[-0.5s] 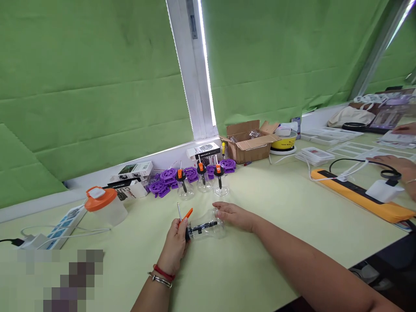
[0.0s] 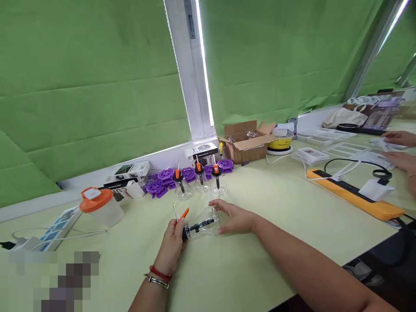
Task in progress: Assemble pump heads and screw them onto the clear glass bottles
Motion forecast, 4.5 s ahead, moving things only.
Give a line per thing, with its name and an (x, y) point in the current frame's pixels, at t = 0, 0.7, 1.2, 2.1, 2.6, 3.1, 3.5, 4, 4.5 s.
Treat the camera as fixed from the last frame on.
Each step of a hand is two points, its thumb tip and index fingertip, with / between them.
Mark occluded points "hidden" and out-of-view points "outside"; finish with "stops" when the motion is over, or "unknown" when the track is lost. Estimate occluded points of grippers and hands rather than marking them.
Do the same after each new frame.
clear glass bottle: (206, 224) (205, 224) (206, 225) (205, 224) (204, 222) (204, 223) (202, 224) (194, 222) (161, 214)
black and orange pump head: (183, 231) (183, 230) (184, 229) (184, 231) (182, 228) (182, 230) (181, 231) (170, 219) (150, 201)
left hand: (185, 217)/(189, 226) (185, 216)/(186, 226) (186, 217)/(187, 227) (185, 216)/(184, 229) (184, 216)/(183, 226) (184, 216)/(183, 229) (184, 216)/(181, 230) (202, 228)/(198, 214) (166, 209)/(155, 209)
right hand: (220, 235)/(210, 204) (220, 235)/(210, 203) (214, 211)/(209, 215) (215, 228)/(209, 211) (215, 226)/(209, 207) (215, 229)/(207, 205) (214, 222)/(206, 206) (210, 222)/(200, 210) (218, 196)/(231, 179)

